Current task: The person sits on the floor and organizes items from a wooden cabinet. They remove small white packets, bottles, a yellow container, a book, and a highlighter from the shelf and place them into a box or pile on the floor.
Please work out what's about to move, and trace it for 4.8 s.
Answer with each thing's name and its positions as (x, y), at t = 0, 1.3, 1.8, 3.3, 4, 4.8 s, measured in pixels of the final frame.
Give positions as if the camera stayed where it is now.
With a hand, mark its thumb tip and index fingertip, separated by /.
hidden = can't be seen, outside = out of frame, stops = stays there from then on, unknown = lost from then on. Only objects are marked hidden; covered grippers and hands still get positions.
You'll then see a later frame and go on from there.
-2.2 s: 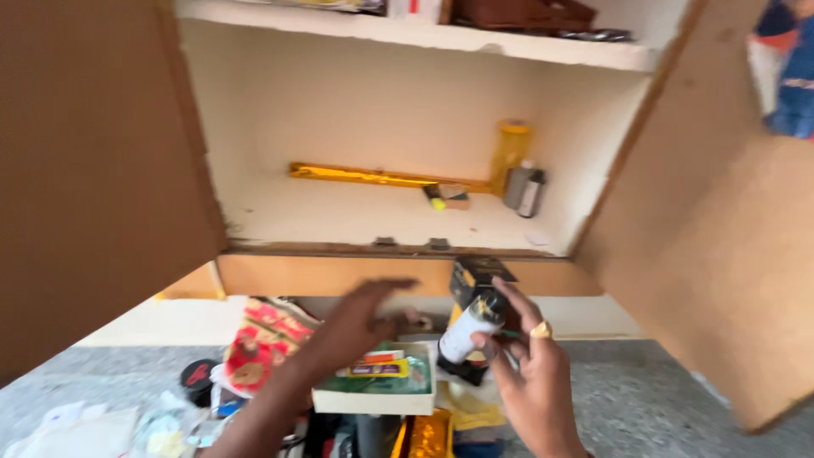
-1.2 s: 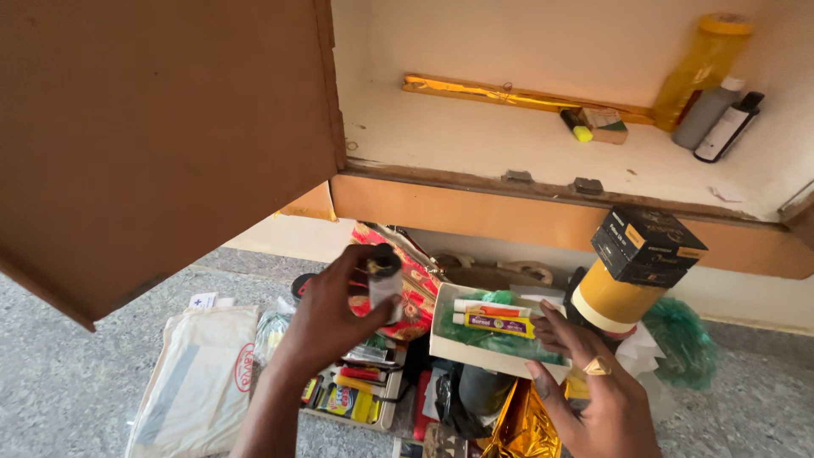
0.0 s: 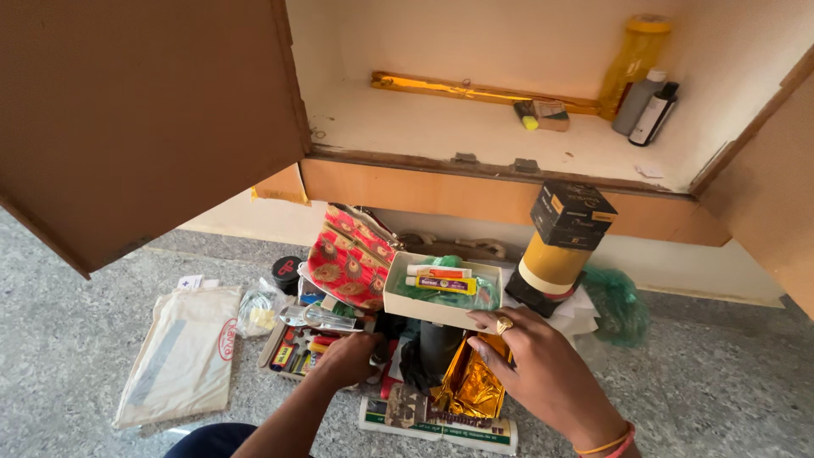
small white-labelled bottle with black and gold cap: (376, 364) (375, 348) stops
dark bottle with white label and black cap: (653, 114) (653, 114) (653, 114) (649, 122) (640, 127) (623, 133)
left hand: (374, 371)/(381, 352) (326, 270)/(347, 256) (423, 160)/(431, 149) (459, 132)/(436, 123) (457, 133)/(435, 127) (451, 136)/(433, 140)
right hand: (477, 344)/(475, 316) (485, 320)/(483, 295) (529, 286)/(539, 249) (644, 123)/(662, 95) (630, 142)/(640, 125) (637, 149)/(639, 109)

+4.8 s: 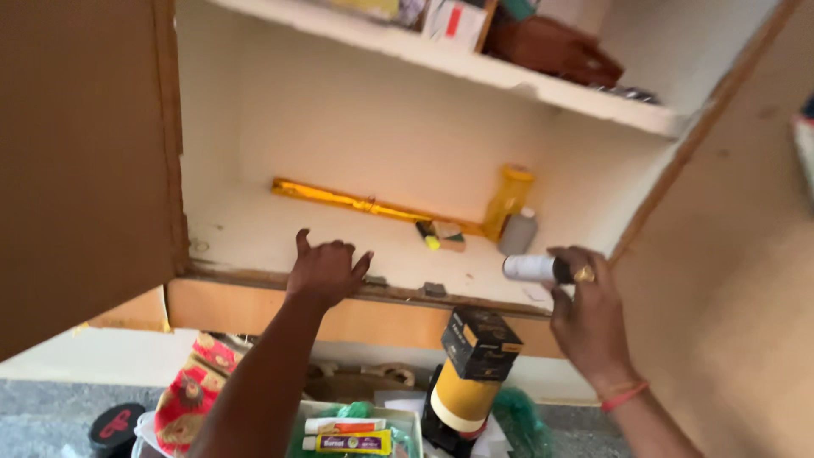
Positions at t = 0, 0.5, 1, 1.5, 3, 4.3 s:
dark bottle with white label and black cap: (537, 268) (557, 362) outside outside outside outside
left hand: (369, 256)/(348, 257) (387, 329)/(377, 282) outside/(373, 443) outside (258, 421)/(262, 398) (282, 420)/(288, 390)
right hand: (552, 285)/(551, 251) (558, 382)/(581, 347) outside/(447, 449) outside outside outside

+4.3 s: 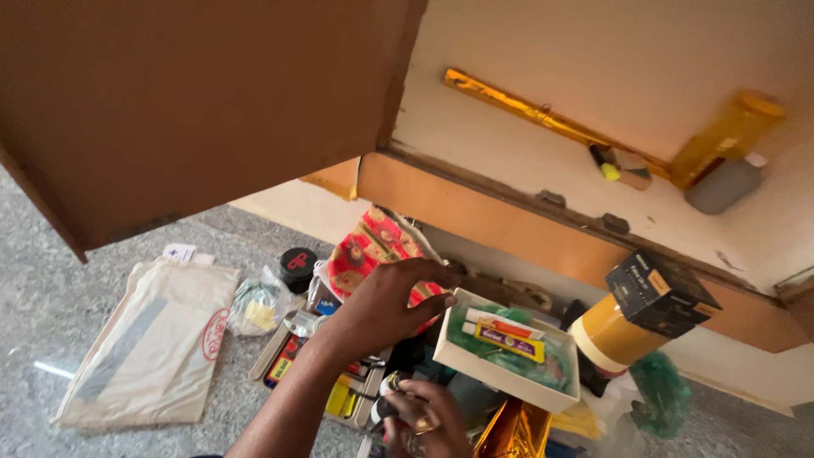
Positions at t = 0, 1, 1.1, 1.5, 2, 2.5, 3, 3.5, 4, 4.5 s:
grey bottle with white cap: (724, 184) (724, 184) (724, 184) (724, 184) (724, 184) (724, 184) (724, 184) (679, 182) (686, 182) (691, 181)
left hand: (450, 302)/(454, 278) (487, 298)/(510, 276) (503, 258)/(527, 236) (535, 161)/(514, 133) (538, 157)/(508, 138) (535, 160)/(506, 144) stops
right hand: (392, 416)/(389, 394) (719, 374)/(738, 346) (725, 371)/(748, 343) (692, 344)/(731, 317) (678, 327)/(705, 306) (711, 254)/(723, 241) (689, 220)/(710, 209) (681, 203)/(713, 158) (698, 200)/(719, 165) (704, 201)/(727, 171)

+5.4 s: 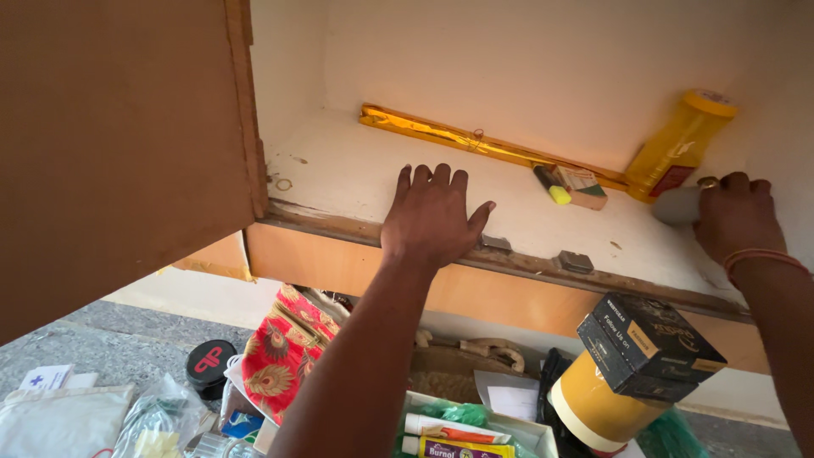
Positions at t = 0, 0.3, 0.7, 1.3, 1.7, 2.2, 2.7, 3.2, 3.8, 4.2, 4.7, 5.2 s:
grey bottle with white cap: (679, 206) (678, 208) (728, 197) (666, 442) outside (356, 415) (367, 412) (365, 422) (374, 432) outside outside outside
left hand: (488, 205)/(455, 184) (487, 205)/(454, 206) (485, 198)/(452, 206) (541, 450)/(611, 318) outside/(479, 406) (388, 456)/(348, 348) (396, 455)/(356, 352) outside/(352, 363) outside/(364, 368) outside outside outside
right hand: (705, 226)/(712, 198) (700, 234)/(699, 192) (721, 237)/(734, 179) outside/(749, 380) outside/(678, 423) outside/(608, 425) outside/(624, 433) outside/(624, 450) outside/(573, 443) outside outside outside

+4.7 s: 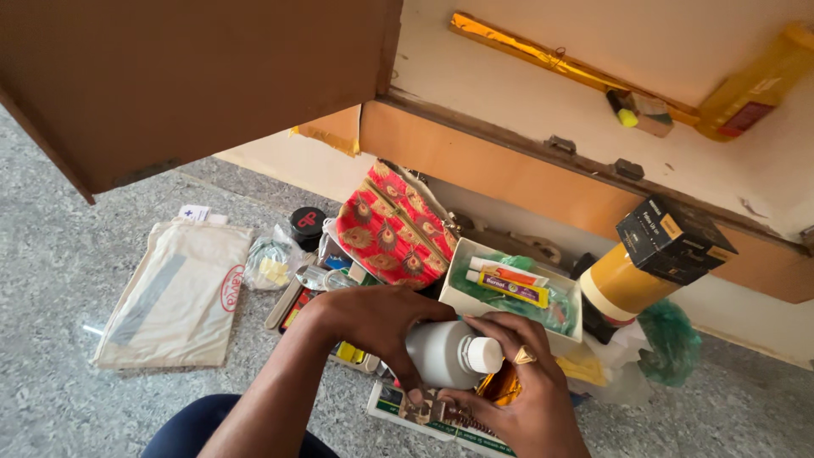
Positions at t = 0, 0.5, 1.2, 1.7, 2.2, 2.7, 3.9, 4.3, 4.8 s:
grey bottle with white cap: (449, 354) (422, 372) (354, 403) (367, 399) (380, 390) (379, 388) hidden hidden hidden
left hand: (408, 403)/(448, 333) (386, 377)/(431, 307) (389, 317)/(399, 289) (391, 315)/(394, 294) (396, 315)/(392, 299) (398, 316)/(389, 305) (391, 261)/(418, 235) (402, 260)/(427, 234) (508, 185)/(505, 156)
right hand: (445, 394)/(472, 319) (415, 408)/(435, 342) (348, 435)/(366, 378) (363, 428)/(381, 371) (371, 412)/(399, 366) (368, 410)/(399, 365) (488, 332)/(504, 303) (650, 304)/(688, 274) (692, 294)/(768, 255)

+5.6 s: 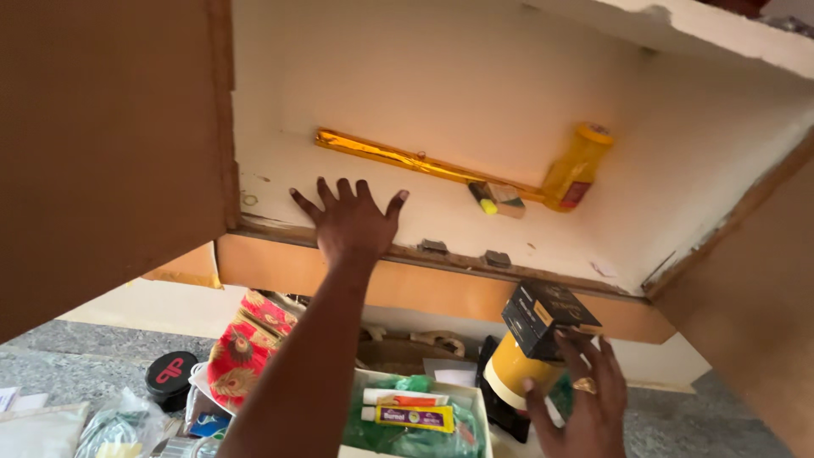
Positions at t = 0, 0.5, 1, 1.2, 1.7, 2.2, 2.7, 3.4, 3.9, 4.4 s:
left hand: (401, 190)/(354, 182) (400, 192)/(353, 191) (391, 196)/(354, 194) (388, 196)/(355, 200) (390, 194)/(356, 207) (390, 185)/(357, 194) (389, 195)/(358, 189) (395, 190)/(370, 183) (400, 185)/(376, 180) (403, 188)/(380, 181)
right hand: (530, 381)/(562, 331) (579, 247)/(586, 227) (551, 227)/(566, 213) (547, 224)/(562, 223) (545, 234)/(552, 239) (548, 230)/(556, 234) (546, 238)/(555, 241) (559, 187)/(576, 156) (565, 187)/(592, 142) (573, 186)/(603, 130)

